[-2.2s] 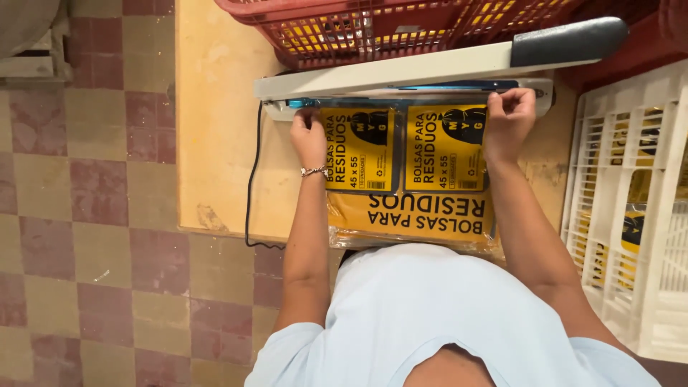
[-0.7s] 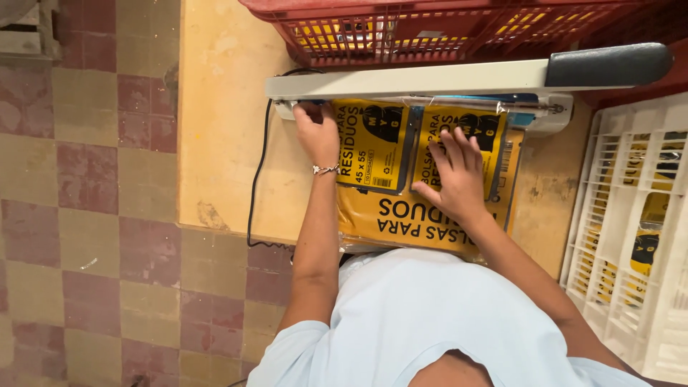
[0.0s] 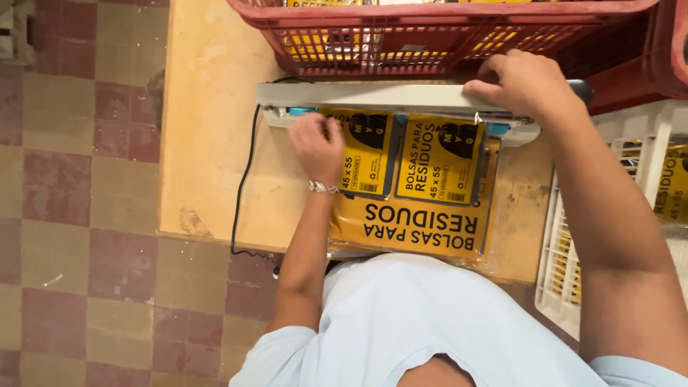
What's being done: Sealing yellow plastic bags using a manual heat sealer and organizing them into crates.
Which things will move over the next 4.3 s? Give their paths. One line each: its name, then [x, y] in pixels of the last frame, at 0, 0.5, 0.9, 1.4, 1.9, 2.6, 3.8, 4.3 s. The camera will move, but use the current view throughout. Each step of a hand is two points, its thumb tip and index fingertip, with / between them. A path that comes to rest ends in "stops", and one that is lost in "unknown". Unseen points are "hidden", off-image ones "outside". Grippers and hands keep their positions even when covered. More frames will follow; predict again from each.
heat sealer arm with black handle: [421, 97] [414, 99] [403, 101] [403, 104] [409, 106] [408, 111] [435, 93] [435, 93]
small yellow bag packet: [360, 153] [360, 153] [360, 153] [360, 153] [354, 154] [352, 154] [347, 162] [405, 206]
small yellow bag packet: [441, 160] [442, 159] [442, 160] [439, 160] [439, 160] [439, 160] [437, 159] [452, 204]
left hand: [331, 116]/[327, 121] [445, 210]/[446, 159] [446, 204]/[446, 155] [372, 162]/[357, 147] [334, 143]/[315, 137] [328, 142]/[323, 139] [323, 156]/[323, 152] [377, 195]/[377, 165]
right hand: [464, 86]/[488, 77] [460, 90]/[479, 77] [454, 99]/[465, 90] [452, 97]/[467, 87] [445, 95]/[466, 88] [451, 100]/[465, 90] [449, 153]/[491, 140] [458, 218]/[464, 197]

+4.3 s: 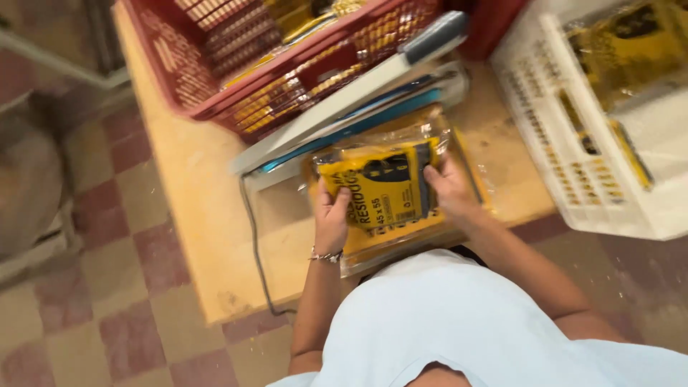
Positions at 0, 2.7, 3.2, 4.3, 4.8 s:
small yellow bag packet: hidden [235, 7] [299, 186] [384, 209] [365, 202]
small yellow bag packet: hidden [233, 2] [293, 174] [374, 184] [374, 184]
left hand: [347, 191]/[335, 169] [233, 27]/[224, 5] [284, 190]/[274, 178] [335, 197]/[343, 198] [312, 196]/[315, 197]
right hand: [423, 175]/[417, 155] [471, 129]/[450, 104] [313, 145]/[301, 132] [414, 153]/[413, 153] [385, 160]/[379, 161]

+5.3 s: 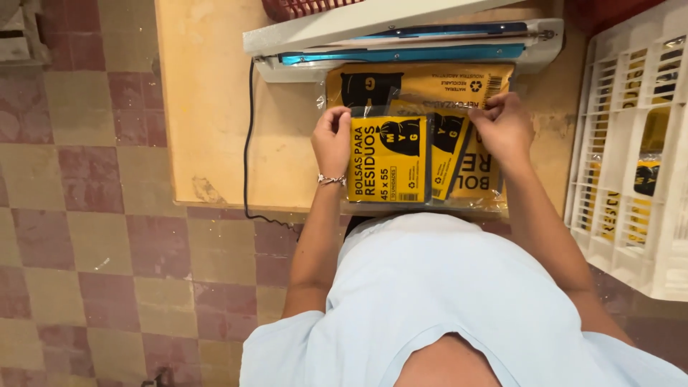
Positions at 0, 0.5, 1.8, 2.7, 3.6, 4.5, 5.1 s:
heat sealer arm with black handle: [425, 9] [425, 9] [425, 9] [443, 13] [411, 39] [414, 44] [412, 46]
small yellow bag packet: [388, 158] [375, 125] [352, 98] stops
small yellow bag packet: [441, 151] [449, 122] [445, 87] stops
left hand: [352, 117]/[352, 112] [334, 101]/[335, 103] [318, 69]/[305, 70] [315, 62]/[305, 67] [325, 76]/[311, 82] [326, 81]/[317, 75] [326, 86]/[320, 86]
right hand: [470, 112]/[488, 106] [487, 76]/[493, 74] [393, 108]/[409, 61] outside [447, 10]/outside [447, 11]/outside [446, 11]/[460, 2]

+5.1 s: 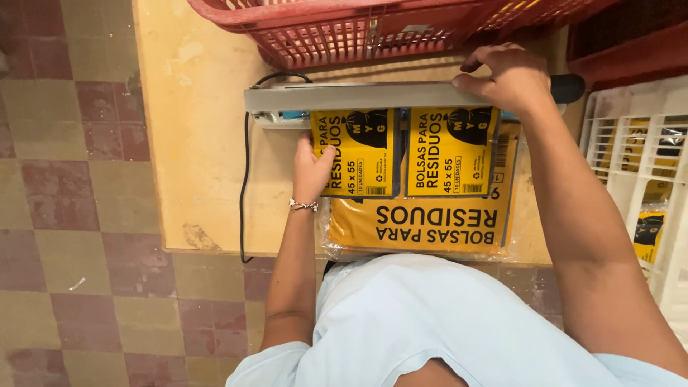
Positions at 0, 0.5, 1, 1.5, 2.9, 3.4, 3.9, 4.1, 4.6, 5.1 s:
heat sealer arm with black handle: [414, 96] [419, 93] [456, 86] stops
small yellow bag packet: [355, 153] [355, 152] [352, 200] [433, 223] hidden hidden hidden hidden hidden hidden
small yellow bag packet: [449, 152] [449, 152] [443, 155] [456, 214] hidden hidden hidden hidden hidden hidden
left hand: [330, 147]/[323, 142] [333, 140]/[326, 141] [333, 205]/[331, 192] [414, 216]/[394, 183] [337, 160]/[335, 140] outside [348, 7]/outside [346, 16]/outside [362, 72]/[339, 12] [354, 64]/[329, 5]
right hand: [456, 79]/[468, 67] [482, 66]/[478, 63] [454, 158]/[478, 154] [491, 230]/[494, 214] unknown

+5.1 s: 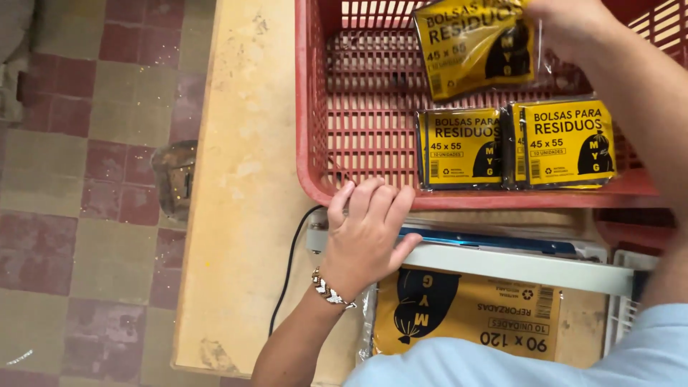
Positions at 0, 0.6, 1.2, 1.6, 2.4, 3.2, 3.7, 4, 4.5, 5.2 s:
small yellow bag packet: [476, 45] [453, 146] [459, 139] [432, 275] [315, 327] outside outside [454, 372] [433, 343] [426, 327]
small yellow bag packet: [462, 147] [461, 148] [461, 149] [429, 367] [318, 317] outside [481, 381] [502, 369] [493, 306] [503, 303]
small yellow bag packet: hidden hidden [465, 147] [437, 281] [318, 301] [314, 317] stops
left hand: [418, 233]/[407, 190] [421, 231]/[410, 186] [423, 233]/[411, 183] outside/[297, 313] [324, 291]/[288, 278] outside [430, 326]/[432, 329] [411, 297]/[411, 300] [406, 293]/[375, 274] [393, 287]/[380, 280]
right hand: [519, 19]/[524, 32] [442, 155]/[450, 109] [471, 133]/[460, 101] [485, 241]/[506, 241] [362, 336]/[350, 314] [385, 349]/[372, 307] [522, 341]/[508, 344] [519, 337]/[516, 328] [535, 281]/[553, 263] [579, 275]/[577, 269]

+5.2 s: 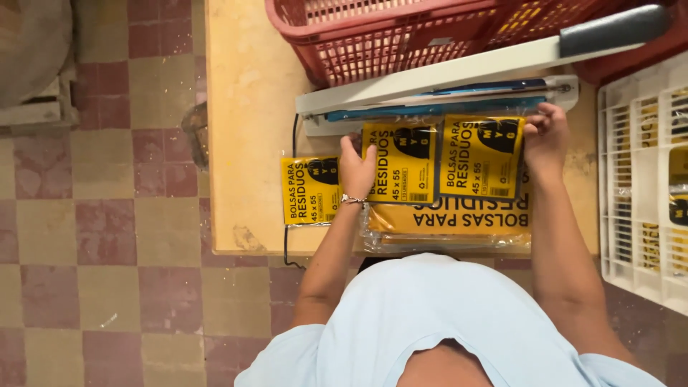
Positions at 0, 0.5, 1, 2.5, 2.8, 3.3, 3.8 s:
left hand: [373, 145]/[362, 144] [519, 267]/[516, 243] outside outside outside outside outside
right hand: [545, 109]/[544, 105] [659, 322]/[680, 299] outside outside outside outside outside

